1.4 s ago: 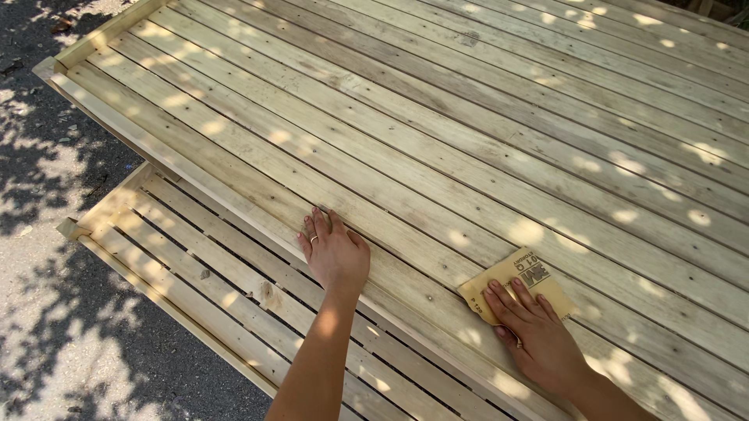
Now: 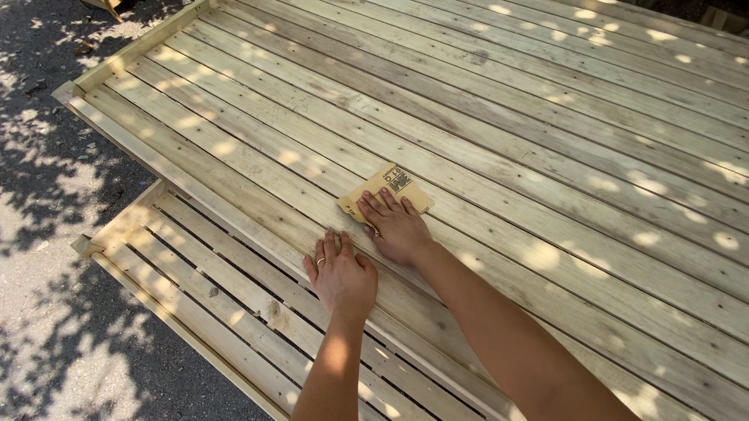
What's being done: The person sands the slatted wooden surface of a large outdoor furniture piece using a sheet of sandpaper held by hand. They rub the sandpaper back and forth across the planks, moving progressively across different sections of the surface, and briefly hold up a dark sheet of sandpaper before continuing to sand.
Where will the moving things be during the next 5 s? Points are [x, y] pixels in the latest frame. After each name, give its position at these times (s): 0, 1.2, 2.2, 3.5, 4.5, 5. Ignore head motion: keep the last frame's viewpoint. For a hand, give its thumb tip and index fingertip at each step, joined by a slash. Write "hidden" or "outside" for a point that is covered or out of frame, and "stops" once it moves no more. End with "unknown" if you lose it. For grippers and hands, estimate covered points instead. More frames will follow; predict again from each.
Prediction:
sandpaper sheet with tan printed backing and dark abrasive side: [385, 199] [412, 228] [434, 215] [626, 349] [710, 412] [432, 218]
left hand: [358, 256]/[341, 232] [367, 251]/[345, 228] [362, 255]/[340, 232] [364, 260]/[342, 230] [348, 257]/[333, 231] [340, 261]/[318, 238]
right hand: [368, 230]/[362, 202] [396, 206]/[401, 207] [415, 246]/[405, 216] [576, 375]/[573, 324] [604, 354]/[620, 308] [375, 211]/[381, 176]

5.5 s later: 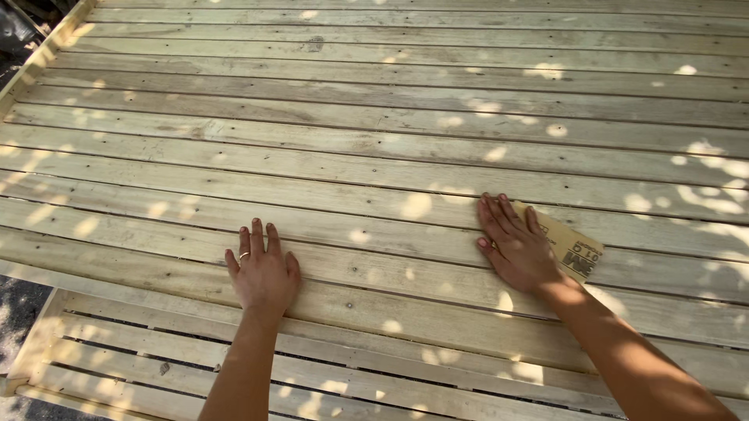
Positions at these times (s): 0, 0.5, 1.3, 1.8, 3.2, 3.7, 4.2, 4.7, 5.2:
sandpaper sheet with tan printed backing and dark abrasive side: [552, 243] [433, 222] [488, 267] [460, 261] [466, 250] [548, 246] [526, 237] [360, 194] [614, 237]
left hand: [290, 258]/[269, 229] [337, 219]/[327, 195] [337, 219]/[326, 198] [343, 221]/[332, 202] [341, 220]/[329, 202] [339, 218]/[327, 201] [338, 219]/[324, 199] [331, 217]/[312, 196] [336, 223]/[314, 205]
right hand: [477, 238]/[480, 200] [377, 215]/[388, 181] [446, 246]/[456, 233] [421, 263]/[421, 232] [437, 289]/[412, 254] [508, 271]/[497, 239] [490, 258]/[482, 234] [328, 220]/[325, 188] [547, 224]/[564, 192]

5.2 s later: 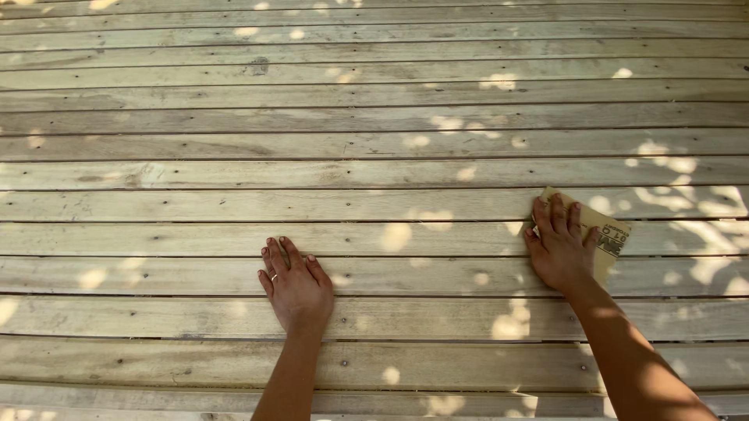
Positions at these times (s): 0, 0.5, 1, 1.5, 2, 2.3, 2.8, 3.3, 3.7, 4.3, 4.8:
sandpaper sheet with tan printed backing and dark abrasive side: [579, 236] [230, 233] [528, 205] [202, 209] [495, 196] [260, 205] [368, 252] [202, 215] [380, 252] [283, 210] [290, 208]
left hand: [308, 258]/[281, 239] [233, 293]/[205, 270] [260, 260]/[232, 239] [251, 267]/[201, 256] [252, 265]/[218, 248] [239, 267]/[209, 252] [222, 263]/[200, 253] [212, 268]/[183, 260] [228, 256]/[198, 253] [246, 251]/[211, 241] [261, 252]/[229, 236]
right hand: [518, 229]/[529, 197] [196, 274]/[183, 240] [479, 212]/[484, 180] [185, 247]/[163, 227] [449, 212]/[444, 178] [246, 245]/[227, 217] [350, 291]/[320, 266] [193, 260]/[166, 236] [363, 287]/[334, 260] [268, 247]/[246, 224] [278, 248]/[256, 222]

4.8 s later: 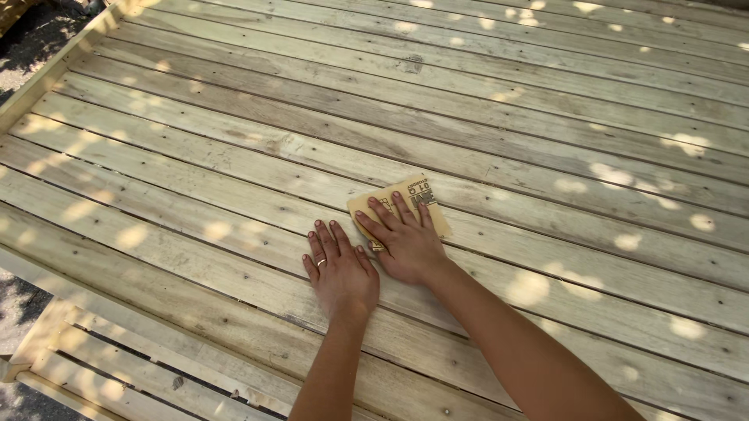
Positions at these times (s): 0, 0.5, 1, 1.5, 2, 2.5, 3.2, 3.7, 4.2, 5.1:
sandpaper sheet with tan printed backing and dark abrasive side: [398, 213] [468, 209] [390, 171] [448, 208] [345, 147] [356, 151] [382, 157] [352, 148] [527, 195] outside
left hand: [358, 248]/[331, 222] [357, 244]/[331, 218] [350, 231]/[320, 204] [350, 217]/[323, 192] [350, 215]/[325, 189] [351, 213]/[327, 187] [351, 212]/[327, 185] [350, 212]/[327, 186] [350, 212]/[326, 185] [364, 208]/[346, 180]
right hand: [375, 249]/[359, 216] [438, 234]/[427, 203] [361, 198]/[354, 168] [413, 235]/[398, 207] [325, 178]/[313, 151] [337, 178]/[327, 151] [365, 186]/[350, 160] [334, 178]/[323, 150] [482, 209]/[479, 176] [684, 255]/[708, 228]

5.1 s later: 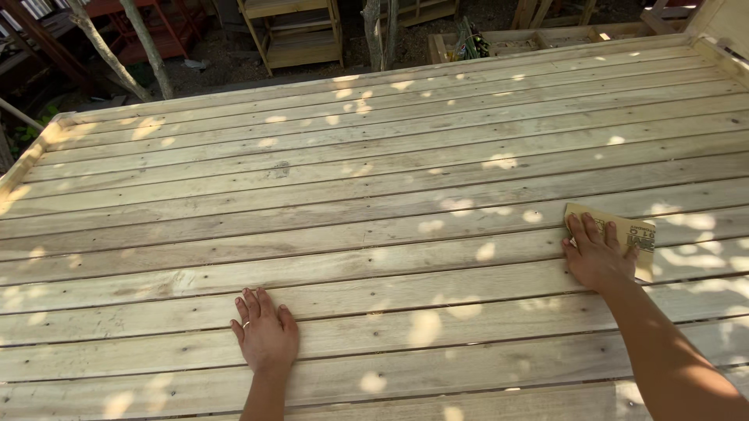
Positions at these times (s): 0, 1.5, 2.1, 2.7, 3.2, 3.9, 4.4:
sandpaper sheet with tan printed backing and dark abrasive side: [609, 243] [463, 262] [513, 263] [581, 249] [388, 268] [295, 258] [441, 232]
left hand: [286, 305]/[261, 285] [362, 292]/[341, 269] [362, 291]/[340, 267] [359, 291]/[341, 267] [351, 265]/[338, 257] [328, 255]/[308, 224] [459, 244]/[460, 212]
right hand: [553, 237]/[560, 209] [441, 291]/[428, 268] [485, 283]/[470, 261] [532, 254]/[523, 230] [380, 271]/[371, 265] [488, 257]/[498, 234] [496, 258]/[512, 229]

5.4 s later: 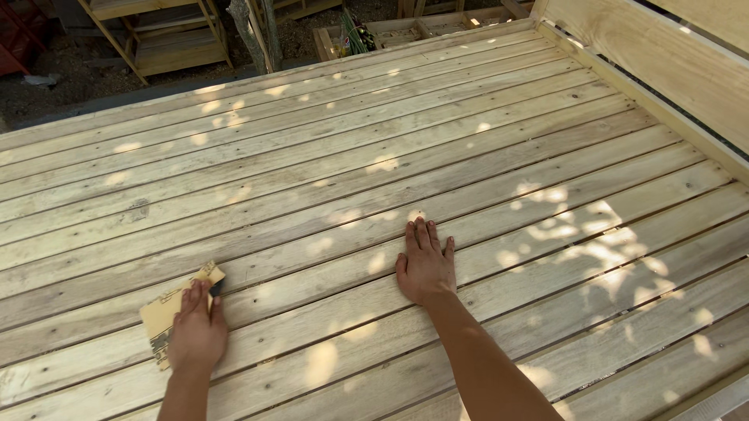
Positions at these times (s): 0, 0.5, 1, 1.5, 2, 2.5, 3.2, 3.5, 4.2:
sandpaper sheet with tan printed backing and dark abrasive side: [183, 313] [364, 239] [203, 299] [334, 261] [362, 235] [349, 248] [347, 249] [272, 275] [213, 290]
left hand: [225, 290]/[211, 270] [384, 246]/[379, 221] [245, 287]/[229, 264] [363, 275]/[363, 247] [386, 248]/[379, 218] [375, 255]/[368, 228] [376, 251]/[367, 229] [295, 280]/[290, 254] [254, 277]/[241, 258]

